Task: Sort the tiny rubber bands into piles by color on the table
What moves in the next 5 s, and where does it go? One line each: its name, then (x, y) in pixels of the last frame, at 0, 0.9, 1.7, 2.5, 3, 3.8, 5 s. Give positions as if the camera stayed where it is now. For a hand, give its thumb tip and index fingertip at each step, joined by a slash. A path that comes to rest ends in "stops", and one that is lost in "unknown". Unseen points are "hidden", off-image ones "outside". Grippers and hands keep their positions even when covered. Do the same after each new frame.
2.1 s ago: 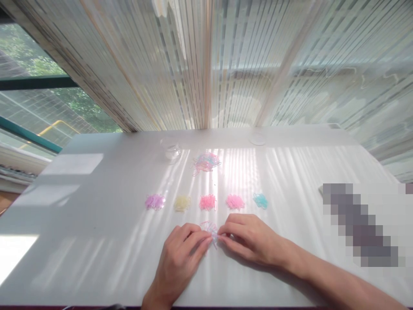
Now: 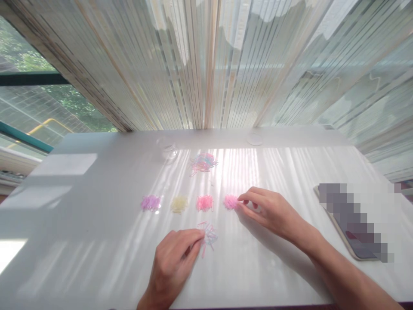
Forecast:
tiny light pink rubber band: hidden hidden hidden (214, 241) (215, 241) (237, 205) (236, 205)
left hand: (197, 239)/(203, 239) (201, 244)/(209, 245) stops
right hand: (242, 203)/(240, 206) (220, 242)/(216, 240) (220, 242)/(216, 241) (221, 243)/(216, 244) (221, 244)/(217, 246) (242, 204)/(244, 211) (242, 205)/(240, 211)

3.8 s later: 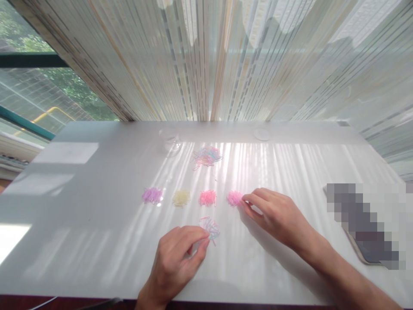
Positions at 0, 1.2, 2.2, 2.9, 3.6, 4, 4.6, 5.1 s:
tiny purple rubber band: hidden hidden (213, 239) (151, 200) hidden hidden hidden hidden
left hand: (203, 238)/(207, 238) (204, 238)/(208, 241) (207, 239)/(210, 240) (145, 201)/(147, 201) (200, 239)/(204, 235) (208, 233)/(213, 232) (203, 234)/(208, 235) (206, 238)/(212, 240)
right hand: (247, 200)/(248, 208) (247, 201)/(245, 207) (227, 238)/(225, 240) (225, 237)/(220, 238) (223, 235)/(220, 234) (222, 233)/(223, 236) (222, 238)/(221, 237) (223, 236)/(217, 234)

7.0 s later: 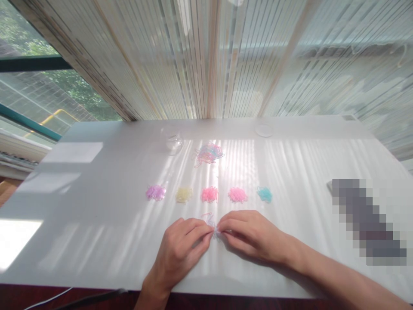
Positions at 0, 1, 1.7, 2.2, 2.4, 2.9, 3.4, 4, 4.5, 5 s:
tiny light pink rubber band: (216, 229) (221, 229) (221, 226) (224, 230) (222, 228) (225, 222) (234, 205) (242, 196) hidden hidden
left hand: (208, 231)/(213, 233) (211, 232)/(212, 221) (214, 229)/(217, 230) (217, 235)/(222, 236) (214, 232)/(219, 234) (213, 227)/(216, 228) (207, 228)/(210, 227) (198, 227)/(200, 225) (200, 228)/(208, 224) (206, 232)/(209, 233)
right hand: (225, 234)/(219, 236) (225, 232)/(221, 235) (227, 228)/(225, 231) (227, 230)/(224, 231) (230, 230)/(226, 231) (232, 223)/(229, 225) (241, 207)/(238, 210) (248, 196)/(248, 203) (242, 204)/(243, 209) (220, 233)/(214, 229)

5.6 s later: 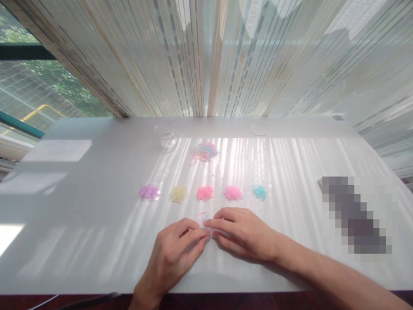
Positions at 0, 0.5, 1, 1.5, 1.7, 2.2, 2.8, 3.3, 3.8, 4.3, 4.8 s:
tiny coral pink rubber band: hidden hidden hidden hidden hidden (211, 227) (210, 226) (209, 227) (203, 218) (203, 197) (203, 198)
left hand: (202, 234)/(208, 235) (196, 231)/(200, 234) (203, 229)/(206, 226) (203, 230)/(208, 229) (203, 230)/(208, 229) (202, 229)/(207, 230) (202, 230)/(206, 231) (202, 229)/(207, 230) (197, 221)/(201, 222) (197, 199)/(200, 199) (199, 199)/(200, 199)
right hand: (216, 235)/(205, 227) (220, 229)/(214, 228) (219, 223)/(216, 224) (219, 229)/(216, 228) (220, 229)/(217, 228) (221, 229)/(218, 229) (223, 226)/(218, 227) (222, 226)/(219, 227) (223, 222)/(221, 225) (224, 224)/(225, 229) (223, 224)/(225, 229)

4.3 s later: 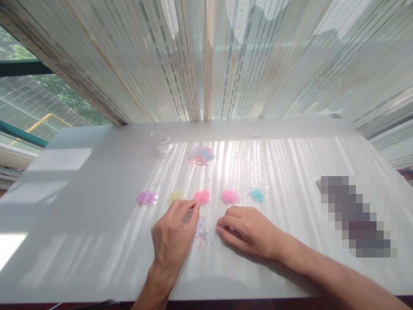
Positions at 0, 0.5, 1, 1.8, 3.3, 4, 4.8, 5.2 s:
tiny light pink rubber band: hidden hidden hidden hidden (208, 227) (206, 223) (192, 205) (198, 202)
left hand: (192, 204)/(196, 204) (195, 205)/(196, 204) (197, 204)/(197, 203) (189, 204)/(192, 203) (201, 230)/(207, 228) (200, 226)/(206, 227) (187, 209)/(190, 209) (193, 205)/(197, 203)

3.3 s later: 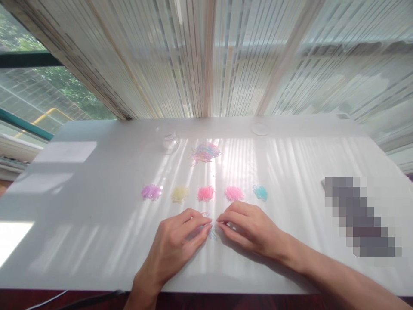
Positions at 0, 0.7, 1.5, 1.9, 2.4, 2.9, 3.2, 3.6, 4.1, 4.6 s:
tiny light pink rubber band: (213, 221) (212, 218) (198, 200) (204, 197) (228, 200) (233, 198) (236, 197) (239, 198) hidden hidden
left hand: (206, 225)/(213, 223) (206, 220)/(212, 221) (192, 203)/(196, 204) (199, 200)/(202, 198) (218, 201)/(224, 204) (226, 200)/(230, 202) (230, 197)/(234, 200) (231, 201)/(234, 201) (191, 217)/(194, 216) (187, 216)/(191, 216)
right hand: (222, 224)/(219, 226) (225, 219)/(223, 222) (226, 220)/(224, 225) (227, 220)/(225, 224) (241, 208)/(249, 220) (249, 194)/(243, 197) (245, 191)/(241, 194) (248, 189)/(246, 194) (251, 189)/(248, 193) (251, 193)/(244, 191)

